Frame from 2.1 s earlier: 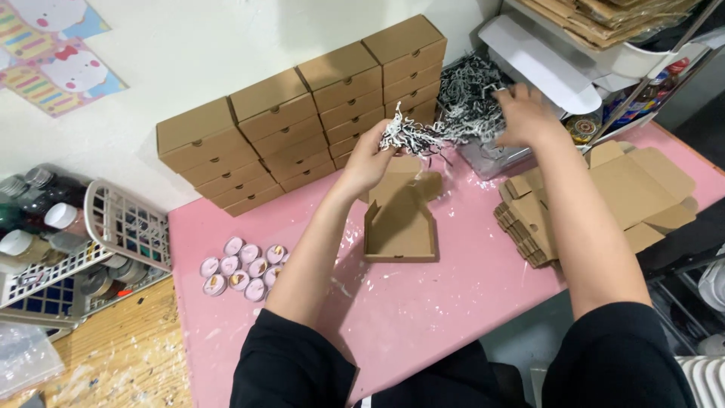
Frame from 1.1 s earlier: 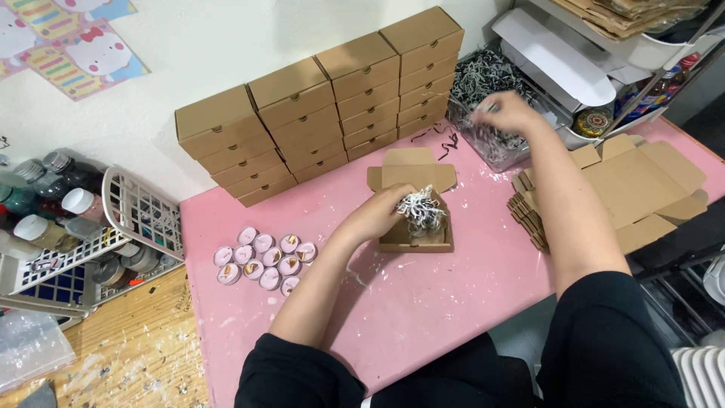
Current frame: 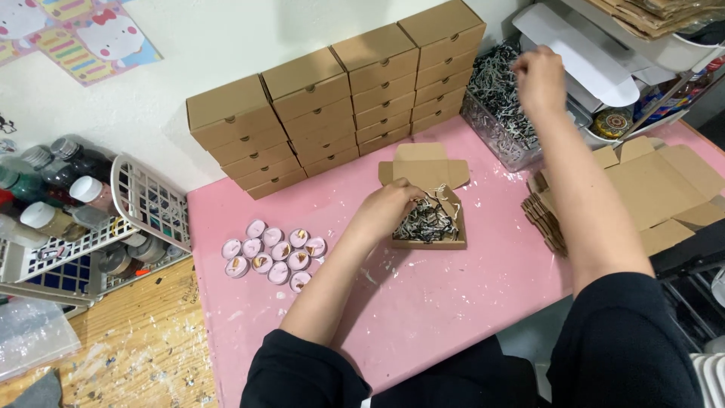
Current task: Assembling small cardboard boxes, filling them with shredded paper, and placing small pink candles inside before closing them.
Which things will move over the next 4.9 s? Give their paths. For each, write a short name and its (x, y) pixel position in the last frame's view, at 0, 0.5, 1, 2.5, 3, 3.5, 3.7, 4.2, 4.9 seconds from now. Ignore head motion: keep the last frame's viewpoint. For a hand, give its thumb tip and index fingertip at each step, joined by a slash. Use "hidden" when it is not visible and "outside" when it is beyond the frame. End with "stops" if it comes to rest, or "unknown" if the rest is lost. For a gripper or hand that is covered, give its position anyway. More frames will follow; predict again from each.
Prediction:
bunch of black and white shredded paper: (428, 221) (426, 211) (422, 208) (436, 213) (435, 212) (434, 219) (435, 222) (426, 242) (426, 242)
small clear plastic bag: hidden hidden hidden hidden hidden (510, 128) (512, 129) (484, 124) (414, 201)
left hand: (415, 205)/(423, 196) (451, 234)/(439, 233) (455, 235)/(441, 235) (427, 234)/(432, 230) (422, 235)/(429, 230) (428, 232)/(425, 219) (432, 226)/(425, 216) (428, 193)/(413, 167) (412, 216)/(419, 194)
right hand: (521, 71)/(512, 66) (413, 153)/(404, 135) (385, 148)/(383, 144) (506, 123)/(508, 113) (504, 151)/(525, 129) (510, 136)/(520, 124) (522, 134)/(521, 129) (490, 130)/(489, 124) (431, 203)/(427, 189)

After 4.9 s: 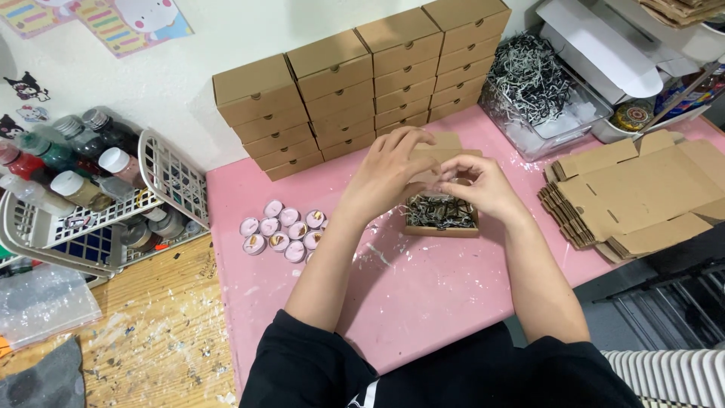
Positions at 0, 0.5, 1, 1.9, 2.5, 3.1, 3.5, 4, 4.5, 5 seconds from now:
small clear plastic bag: (427, 181) (430, 190) (419, 205) (411, 177) (351, 144) (358, 144) (405, 180) (423, 238) (422, 238) (430, 193)
small pink tealight candle: (327, 223) (327, 223) (327, 223) (327, 223) (327, 223) (362, 216) (446, 161) (437, 186) (428, 216) (427, 203)
left hand: (425, 193)/(434, 171) (423, 196)/(415, 182) (416, 188)/(416, 180) (398, 166)/(393, 163) (346, 149)/(337, 145) (351, 149)/(344, 145) (393, 174)/(388, 172) (422, 214)/(426, 210) (424, 211)/(426, 208) (424, 177)/(422, 173)
right hand: (443, 186)/(440, 173) (436, 193)/(434, 170) (437, 195)/(430, 177) (432, 219)/(426, 218) (356, 249)/(352, 222) (368, 233)/(358, 200) (448, 177)/(452, 143) (450, 201)/(438, 171) (448, 208)/(431, 197) (448, 200)/(439, 169)

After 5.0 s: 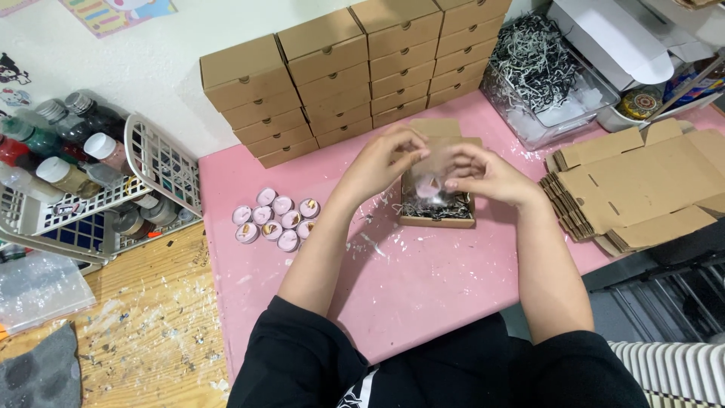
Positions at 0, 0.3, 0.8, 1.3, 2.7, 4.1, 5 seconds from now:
small brown cardboard box: (438, 195) (438, 195) (438, 195) (438, 195) (441, 178) (437, 180) (424, 182)
bunch of black and white shredded paper: (438, 205) (438, 205) (438, 205) (438, 205) (438, 205) (427, 186) hidden
small clear plastic bag: (432, 176) (434, 146) (435, 151) (470, 148) (439, 187) (434, 186) hidden
small pink tealight candle: (428, 186) (442, 157) (444, 160) (478, 159) (448, 192) (442, 189) hidden
left hand: (426, 159)/(424, 155) (409, 132)/(407, 131) (406, 142)/(405, 131) (401, 196)/(393, 199) (412, 194)/(404, 172) (423, 216)/(381, 156) (416, 202)/(387, 158)
right hand: (450, 184)/(441, 152) (458, 160)/(453, 155) (461, 152)/(457, 136) (489, 154)/(490, 142) (448, 193)/(449, 173) (464, 166)/(467, 157) (456, 174)/(454, 157)

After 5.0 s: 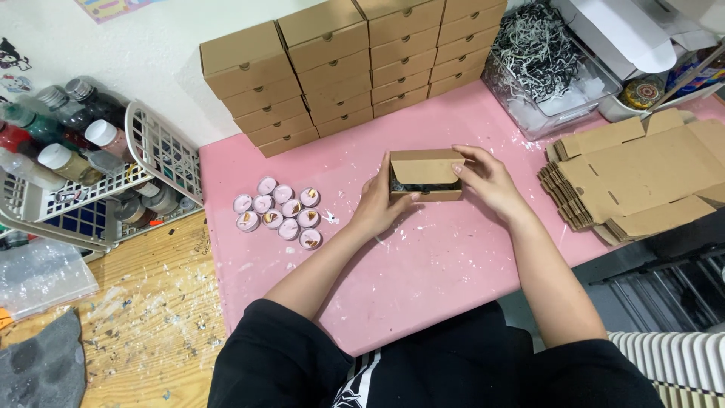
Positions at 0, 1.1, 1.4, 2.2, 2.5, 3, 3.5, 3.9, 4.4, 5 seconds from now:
small brown cardboard box: (426, 175) (424, 167) (427, 161) (471, 90) (471, 89) (468, 95) stops
small brown cardboard box: (639, 171) (639, 171) (639, 171) (639, 171) (639, 171) (667, 169) (673, 160) (499, 108) (414, 178) (415, 184)
left hand: (417, 195)/(388, 150) (410, 187)/(402, 163) (415, 194)/(410, 166) (447, 130)/(450, 104) (452, 126)/(448, 98) (539, 196)/(544, 165) (550, 208)/(565, 183) (467, 138)/(496, 134) (391, 190)/(364, 155) (399, 222)/(384, 163)
right hand: (458, 167)/(456, 149) (450, 190)/(446, 163) (456, 177)/(452, 158) (493, 124)/(492, 92) (488, 124)/(489, 88) (563, 184)/(584, 173) (602, 160)/(605, 158) (493, 214)/(482, 206) (415, 248)/(408, 238) (445, 217)/(443, 150)

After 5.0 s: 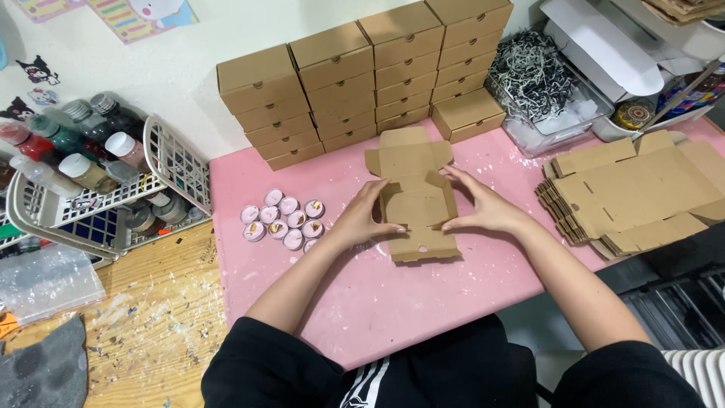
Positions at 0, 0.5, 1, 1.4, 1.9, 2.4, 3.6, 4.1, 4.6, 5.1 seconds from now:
bunch of black and white shredded paper: hidden hidden hidden hidden hidden hidden (535, 93) (543, 97) (451, 82) (432, 155)
left hand: (401, 234)/(388, 178) (408, 233)/(390, 178) (395, 263)/(400, 185) (405, 240)/(401, 191) (405, 235)/(395, 224) (408, 238)/(397, 230) (515, 125)/(521, 95) (525, 104)/(535, 88) (443, 92)/(460, 73) (419, 160)/(437, 136)
right hand: (445, 229)/(443, 166) (415, 236)/(410, 185) (418, 223)/(415, 187) (450, 182)/(419, 183) (432, 210)/(434, 205) (433, 238)/(441, 230) (547, 104)/(550, 88) (532, 123)/(541, 71) (555, 113)/(557, 105) (435, 190)/(429, 143)

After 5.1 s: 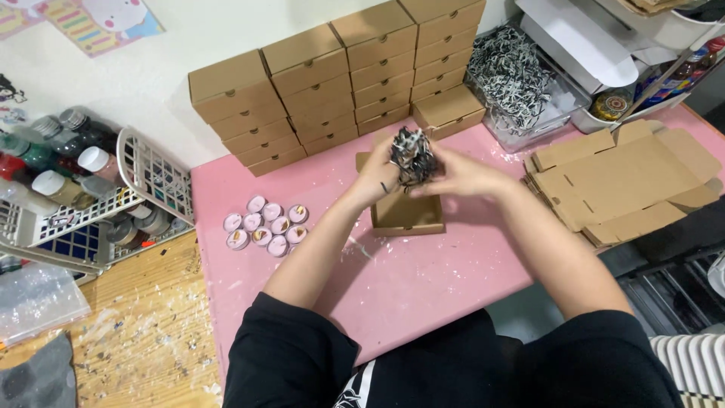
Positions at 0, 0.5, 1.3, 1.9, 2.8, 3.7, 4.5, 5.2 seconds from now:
bunch of black and white shredded paper: (413, 158) (404, 207) (401, 211) (413, 202) (417, 202) (417, 221) stops
small clear plastic bag: hidden hidden hidden (512, 127) (517, 111) (396, 214) (388, 236) (361, 191)
left hand: (401, 162)/(418, 138) (385, 209)/(401, 169) (385, 197)/(393, 190) (423, 224)/(413, 221) (422, 214)/(424, 198) (389, 207)/(382, 188) (379, 203)/(380, 196) (345, 175)/(341, 174)
right hand: (418, 192)/(409, 146) (426, 203)/(415, 174) (439, 207)/(424, 214) (521, 122)/(511, 125) (520, 109)/(525, 102) (403, 205)/(403, 202) (402, 197)/(402, 198) (393, 217)/(390, 218)

